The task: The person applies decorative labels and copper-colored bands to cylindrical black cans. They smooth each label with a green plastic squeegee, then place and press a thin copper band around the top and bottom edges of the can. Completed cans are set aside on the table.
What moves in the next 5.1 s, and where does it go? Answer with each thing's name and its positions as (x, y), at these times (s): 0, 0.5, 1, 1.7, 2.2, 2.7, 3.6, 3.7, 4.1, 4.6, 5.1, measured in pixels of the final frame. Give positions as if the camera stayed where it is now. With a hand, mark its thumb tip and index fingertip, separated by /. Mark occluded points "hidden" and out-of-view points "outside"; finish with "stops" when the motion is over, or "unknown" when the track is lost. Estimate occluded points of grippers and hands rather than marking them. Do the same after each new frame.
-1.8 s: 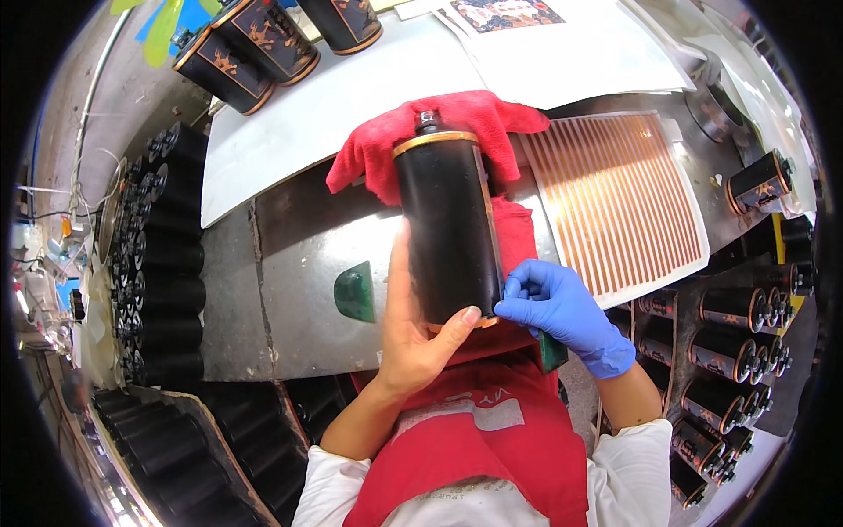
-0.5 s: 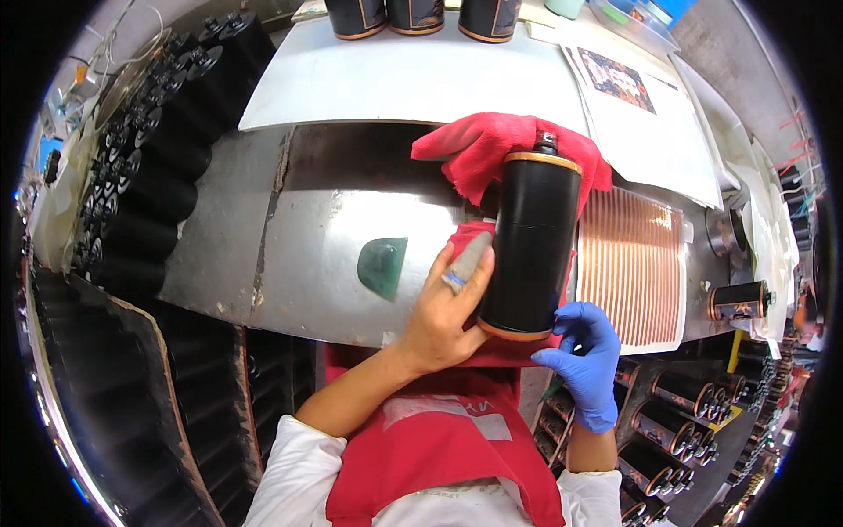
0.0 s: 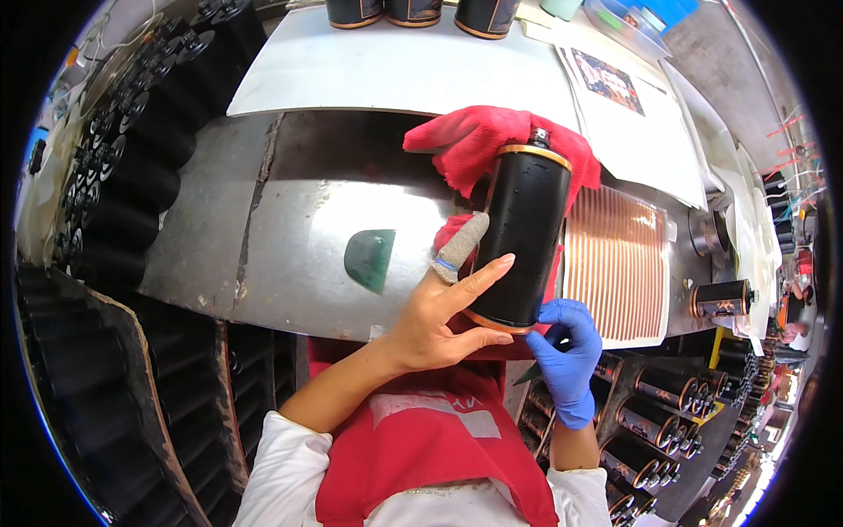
black can with copper trim and label: (522, 235) (520, 236) (519, 233) (521, 234) (495, 230) (520, 229) (512, 235) (514, 235) (519, 236) stops
thin copper band: (501, 327) (496, 327) (514, 331) (507, 327) (481, 325) (513, 326) (495, 319) (492, 319) (505, 329) (527, 344) (534, 337)
green plastic squeegee: (531, 372) (526, 370) (544, 377) (551, 364) (542, 372) (544, 376) (527, 382) (525, 382) (567, 392) (600, 418) (600, 398)
left hand: (505, 340)/(513, 261) (502, 336)/(516, 268) (513, 334)/(535, 306) (514, 347)/(530, 296) (452, 315)/(445, 262) (493, 334)/(525, 326) (483, 316)/(479, 226) (479, 312)/(480, 230) (495, 325)/(484, 231) (496, 337)/(512, 258) (495, 322)/(515, 255)
right hand: (527, 335)/(542, 318) (521, 339)/(533, 327) (528, 339)/(544, 315) (536, 325)/(543, 305) (524, 319)/(520, 305) (526, 325)/(522, 312) (509, 343)/(525, 319) (514, 334)/(531, 318) (554, 339)/(566, 335) (592, 371)/(597, 362) (597, 343)/(595, 344)

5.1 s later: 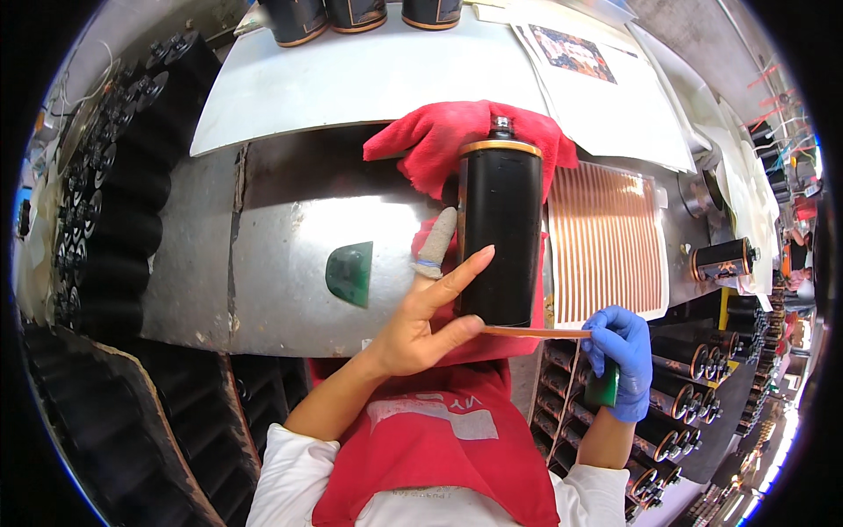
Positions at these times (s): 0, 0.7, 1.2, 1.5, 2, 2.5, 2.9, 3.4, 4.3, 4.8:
black can with copper trim and label: (499, 232) (493, 225) (491, 234) (496, 233) (499, 233) (501, 231) (501, 232) (501, 234) (499, 229) (468, 231)
thin copper band: (527, 332) (499, 331) (482, 336) (497, 333) (505, 333) (496, 333) (500, 330) (492, 329) (497, 332) (468, 330)
green plastic squeegee: (602, 386) (560, 356) (548, 376) (539, 379) (537, 384) (548, 377) (541, 371) (547, 351) (520, 354) (533, 338)
left hand: (481, 324)/(491, 255) (513, 335)/(534, 266) (471, 338)/(446, 239) (483, 328)/(463, 230) (498, 324)/(470, 227) (502, 331)/(476, 229) (508, 325)/(467, 223) (516, 326)/(478, 215) (491, 316)/(534, 240) (439, 310)/(435, 241)
right hand: (592, 331)/(591, 332) (545, 307)/(544, 305) (522, 332)/(524, 320) (513, 335)/(520, 325) (519, 334)/(522, 326) (527, 320)/(528, 316) (522, 313)/(521, 311) (541, 291)/(530, 294) (517, 351)/(537, 319) (534, 329)/(551, 307)

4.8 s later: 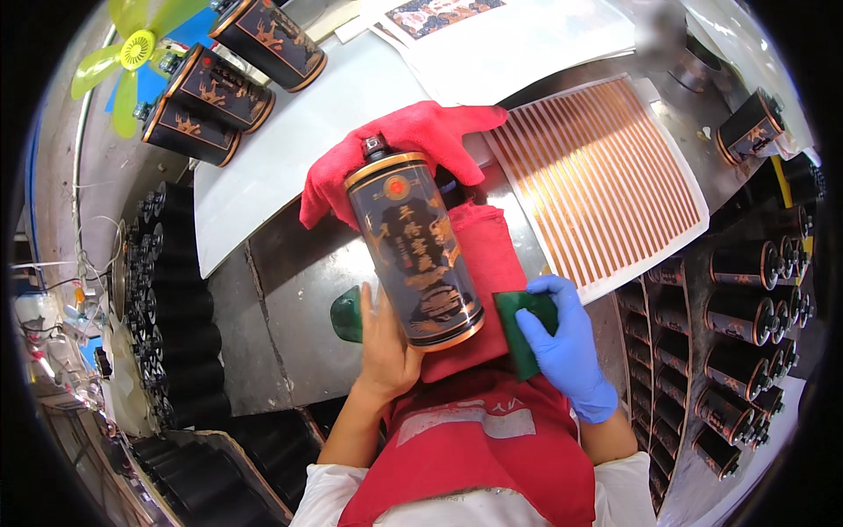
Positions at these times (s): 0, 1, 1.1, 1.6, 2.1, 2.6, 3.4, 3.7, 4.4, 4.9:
green plastic squeegee: (523, 328) (500, 343) (511, 335) (509, 341) (503, 343) (501, 347) (515, 336) (516, 333) (538, 370) (533, 372)
left hand: (425, 328)/(378, 276) (451, 320)/(423, 256) (449, 331)/(387, 268) (446, 317)/(436, 263) (451, 321)/(408, 264) (446, 321)/(390, 265) (453, 334)/(399, 247) (446, 327)/(382, 244) (445, 357)/(448, 324) (465, 344)/(442, 268)
right hand: (521, 318)/(535, 287) (498, 333)/(504, 301) (512, 321)/(519, 293) (508, 325)/(514, 297) (500, 331)/(508, 300) (498, 333)/(504, 303) (511, 322)/(512, 297) (512, 320)/(513, 295) (525, 329)/(527, 332) (517, 331)/(521, 334)

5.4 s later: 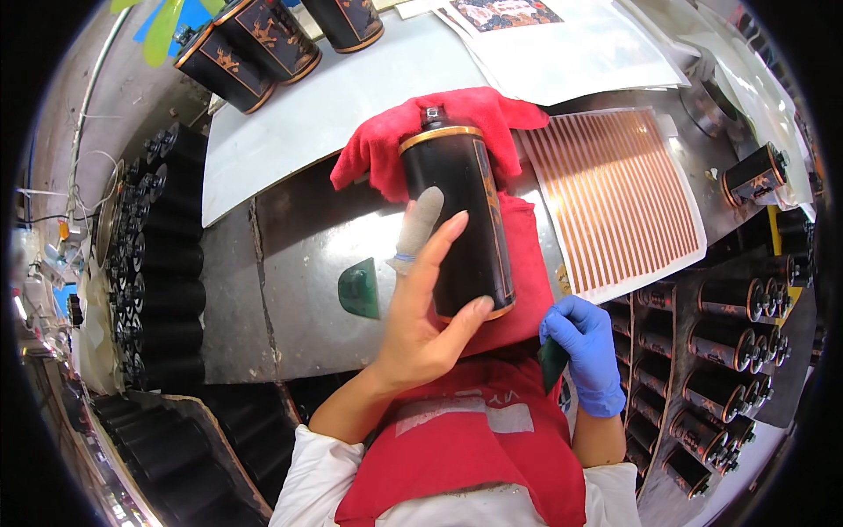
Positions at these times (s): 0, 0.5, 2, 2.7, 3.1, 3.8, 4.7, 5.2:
black can with copper trim and label: (458, 221) (461, 222) (461, 230) (193, 111) stops
thin copper band: (493, 315) (481, 313) hidden (229, 142) stops
green plastic squeegee: (552, 362) (568, 291) (525, 163) (182, 95) (176, 134) (616, 110) (558, 9) (616, 19)
black cylindrical can: hidden hidden (168, 202) (168, 202) (165, 212) (281, 319) (458, 216) (463, 221)
decorative printed label: (506, 13) (506, 13) (506, 13) (506, 13) (506, 13) (506, 13) (503, 11) outside
left hand: (489, 310)/(468, 221) (495, 338)/(464, 238) (445, 304)/(361, 255) (186, 241)/(155, 238) (163, 187)/(156, 192) (243, 300)/(235, 293) (481, 251)/(403, 194) (487, 259)/(411, 196)
right hand: (542, 322)/(541, 325) (563, 306)/(582, 260) (401, 127)/(430, 115) (152, 86)/(163, 71) (146, 118)/(146, 105) (576, 60)/(576, 52) outside outside

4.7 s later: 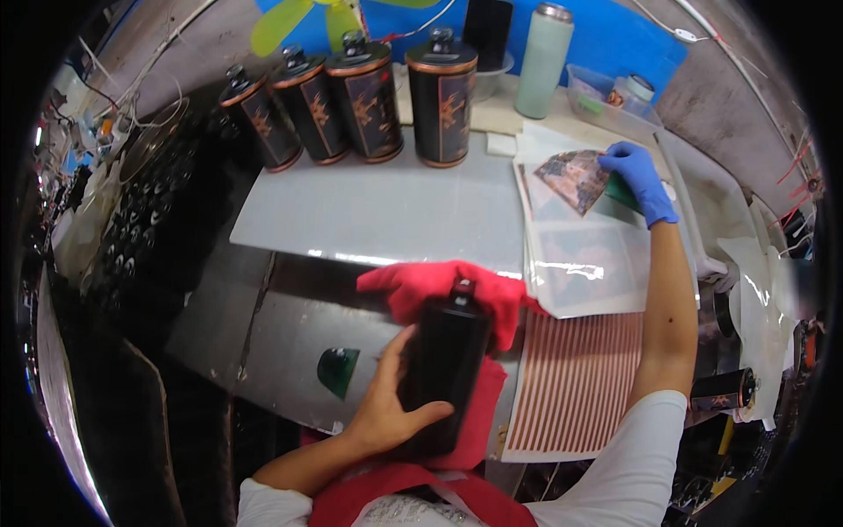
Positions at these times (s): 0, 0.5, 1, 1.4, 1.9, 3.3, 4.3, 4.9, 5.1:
green plastic squeegee: (622, 192) (655, 274) (501, 496) (520, 413) (516, 428) (507, 421) (500, 417) (499, 426) (488, 450)
decorative printed label: (574, 179) (588, 219) (403, 460) (420, 402) (423, 402) (423, 396) (419, 386) (434, 378) (443, 382)
left hand: (448, 403)/(410, 328) (449, 414)/(415, 329) (398, 422)/(408, 399) (412, 350)/(414, 339) (411, 353)/(410, 344) (414, 349)/(416, 340) (413, 333)/(414, 330) (432, 375)/(417, 318) (449, 398)/(432, 329)
right hand: (601, 161)/(605, 161) (608, 215)/(596, 183) (450, 443)/(437, 398) (484, 364)/(494, 353) (482, 375)/(490, 363) (497, 361)/(498, 364) (492, 354)/(501, 354) (495, 367)/(498, 369) (486, 388)/(491, 390)

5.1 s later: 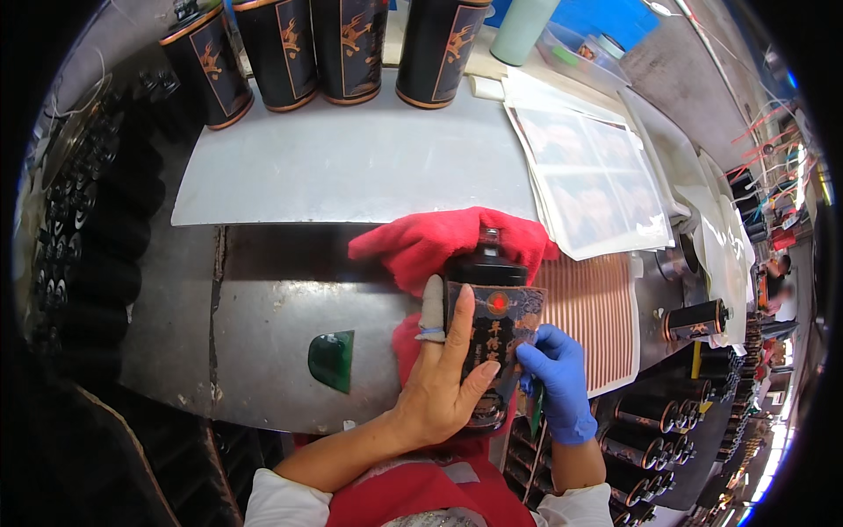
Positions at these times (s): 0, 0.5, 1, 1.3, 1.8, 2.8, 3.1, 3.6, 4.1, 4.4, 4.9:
green plastic squeegee: (536, 408) (533, 393) (534, 341) (532, 348) (539, 404) (537, 351) (521, 356) (536, 330) (526, 331) (520, 351) (524, 339)
decorative printed label: (494, 348) (489, 347) (485, 347) (486, 347) (487, 342) (486, 345) (483, 346) (482, 344) stops
left hand: (491, 364)/(462, 289) (488, 356)/(455, 278) (466, 300)/(440, 270) (454, 268)/(440, 264) (474, 336)/(456, 274) (486, 341)/(465, 266) (486, 344)/(447, 262) (476, 336)/(429, 259) (447, 275)/(406, 220) (455, 276)/(410, 221) (446, 290)/(417, 228)
right hand: (518, 344)/(521, 345) (513, 339)/(512, 337) (522, 276)/(523, 279) (521, 277)/(522, 282) (515, 348)/(512, 348) (525, 283)/(519, 281) (498, 282)/(516, 261) (508, 266)/(514, 257) (512, 265)/(512, 255) (513, 277)/(509, 263) (527, 263)/(518, 265)

